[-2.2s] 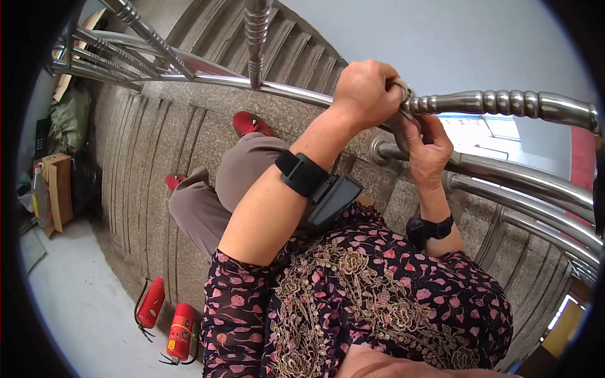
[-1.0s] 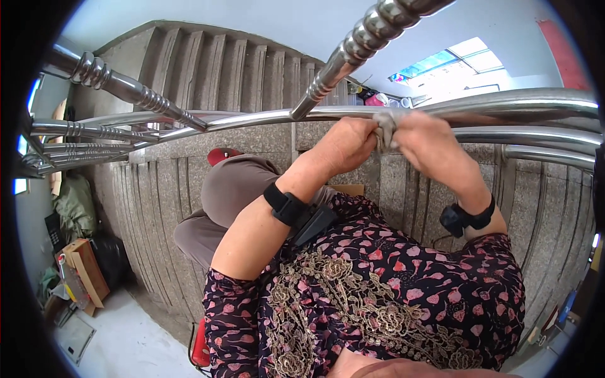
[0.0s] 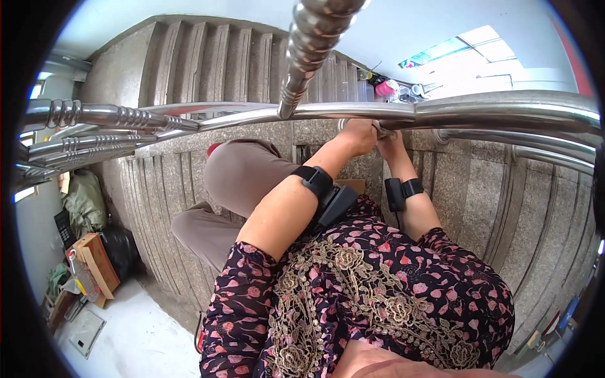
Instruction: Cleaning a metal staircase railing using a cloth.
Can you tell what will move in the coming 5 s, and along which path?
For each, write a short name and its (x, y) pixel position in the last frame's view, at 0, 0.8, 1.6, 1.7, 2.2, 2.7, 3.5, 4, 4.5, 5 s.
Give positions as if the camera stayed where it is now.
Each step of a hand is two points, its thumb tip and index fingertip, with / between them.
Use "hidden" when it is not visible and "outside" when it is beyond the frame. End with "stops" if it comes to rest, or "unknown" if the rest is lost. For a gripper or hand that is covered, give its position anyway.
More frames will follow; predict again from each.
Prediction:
gray-beige cleaning cloth: (380, 130) (350, 111) (195, 95) (193, 106) (198, 126) (200, 122) (178, 112) (150, 114) stops
left hand: (372, 127)/(371, 125) (344, 122)/(338, 126) (173, 122)/(175, 108) (166, 124)/(170, 112) (173, 141)/(176, 135) (177, 127)/(187, 121) (168, 123)/(151, 95) (145, 111)/(128, 94) unknown
right hand: (370, 127)/(371, 117) (335, 128)/(329, 126) (232, 83)/(219, 73) (224, 93)/(212, 84) (227, 108)/(216, 98) (216, 123)/(209, 109) (194, 116)/(186, 101) (157, 130)/(159, 105) (157, 135)/(161, 111) (160, 136)/(163, 111)

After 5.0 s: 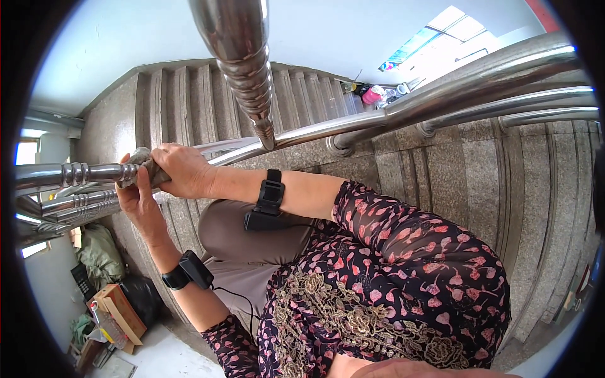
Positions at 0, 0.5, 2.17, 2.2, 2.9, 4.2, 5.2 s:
gray-beige cleaning cloth: (147, 166) (149, 166) (150, 167) (151, 167) (150, 167) (109, 161) (89, 156)
left hand: (139, 169)/(128, 155) (140, 169)/(130, 155) (142, 169)/(132, 156) (142, 169)/(132, 156) (145, 169)/(134, 156) (97, 173)/(89, 157) (85, 165)/(92, 149)

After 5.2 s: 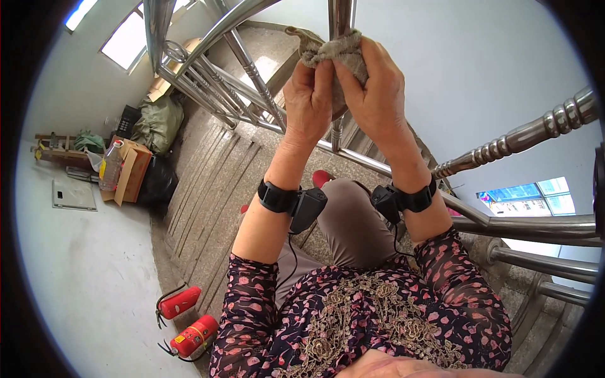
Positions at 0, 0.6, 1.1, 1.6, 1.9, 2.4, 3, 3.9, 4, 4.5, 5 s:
gray-beige cleaning cloth: (336, 60) (334, 99) outside outside (358, 5) outside outside outside outside (349, 18) (339, 74)
left hand: (326, 60)/(330, 58) (329, 101)/(324, 94) unknown
right hand: (340, 60)/(351, 40) (350, 112)/(354, 93) unknown

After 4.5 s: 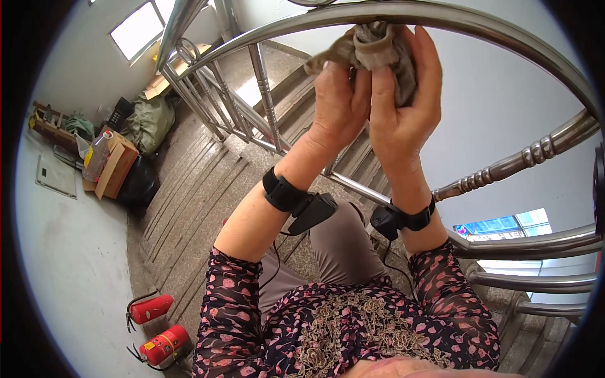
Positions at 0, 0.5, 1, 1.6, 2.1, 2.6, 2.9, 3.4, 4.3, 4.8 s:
gray-beige cleaning cloth: (372, 55) (348, 102) (333, 139) (335, 158) (328, 179) (336, 187) (360, 192) (355, 187) (408, 203) (417, 211)
left hand: (373, 68)/(365, 40) (354, 111)/(353, 100) (340, 152)/(339, 139) (337, 172)/(339, 167) (326, 187)/(326, 175) (333, 188)/(340, 190) (340, 186)/(347, 193) (343, 191)/(338, 197) (402, 181)/(404, 180) (400, 220)/(405, 208)
right hand: (388, 68)/(410, 35) (356, 104)/(369, 79) (340, 146)/(347, 125) (338, 166)/(344, 154) (346, 185)/(344, 177) (354, 187)/(351, 176) (376, 199)/(376, 193) (376, 199)/(373, 194) (432, 212)/(434, 192) (410, 222)/(414, 189)

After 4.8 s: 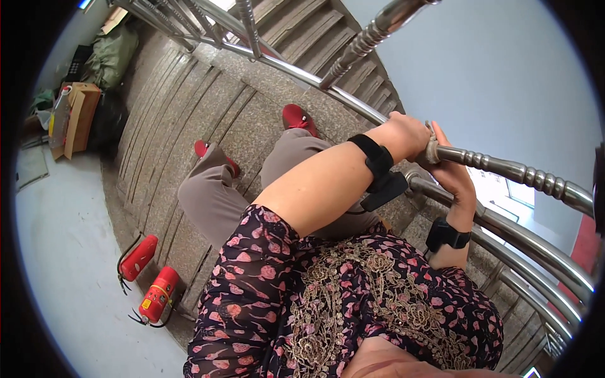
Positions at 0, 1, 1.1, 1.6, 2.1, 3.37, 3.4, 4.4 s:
gray-beige cleaning cloth: (430, 149) (432, 157) (432, 157) (431, 158) (433, 156) (481, 150) (479, 149) (496, 152)
left hand: (409, 155)/(415, 141) (424, 140)/(422, 139) (428, 137)/(425, 136) (433, 142)/(431, 139) (427, 146)/(432, 140) (465, 150)/(460, 136) (464, 149)/(459, 134) (490, 151)/(492, 141)
right hand: (420, 161)/(431, 123) (420, 159)/(425, 144) (417, 159)/(422, 142) (416, 158)/(424, 138) (417, 156)/(427, 137) (466, 157)/(492, 145) (463, 157)/(490, 144) (494, 156)/(516, 146)

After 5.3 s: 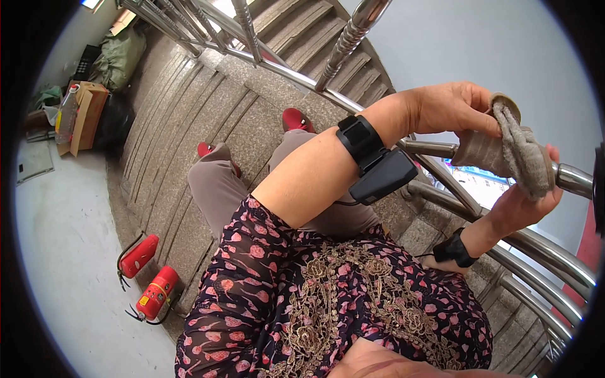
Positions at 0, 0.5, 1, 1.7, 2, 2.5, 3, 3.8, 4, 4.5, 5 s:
gray-beige cleaning cloth: (510, 151) (508, 157) (556, 175) (549, 160) (513, 156) (482, 136) (438, 145) (462, 172) (428, 177) (426, 163) (459, 191)
left hand: (503, 133)/(508, 135) (496, 138)/(488, 115) (538, 198)/(560, 159) (536, 176)/(539, 156) (511, 147)/(503, 140) (480, 128)/(464, 130) (437, 134)/(427, 131) (435, 157)/(422, 161) (404, 171)/(399, 172) (407, 170)/(403, 169) (446, 190)/(447, 187)
right hand: (530, 164)/(548, 153) (515, 152)/(519, 149) (525, 171)/(540, 164) (557, 172)/(559, 153) (515, 167)/(524, 155) (460, 152)/(477, 141) (430, 158)/(437, 152) (492, 197)/(495, 173) (444, 187)/(440, 163) (433, 171)/(431, 153) (465, 213)/(468, 194)

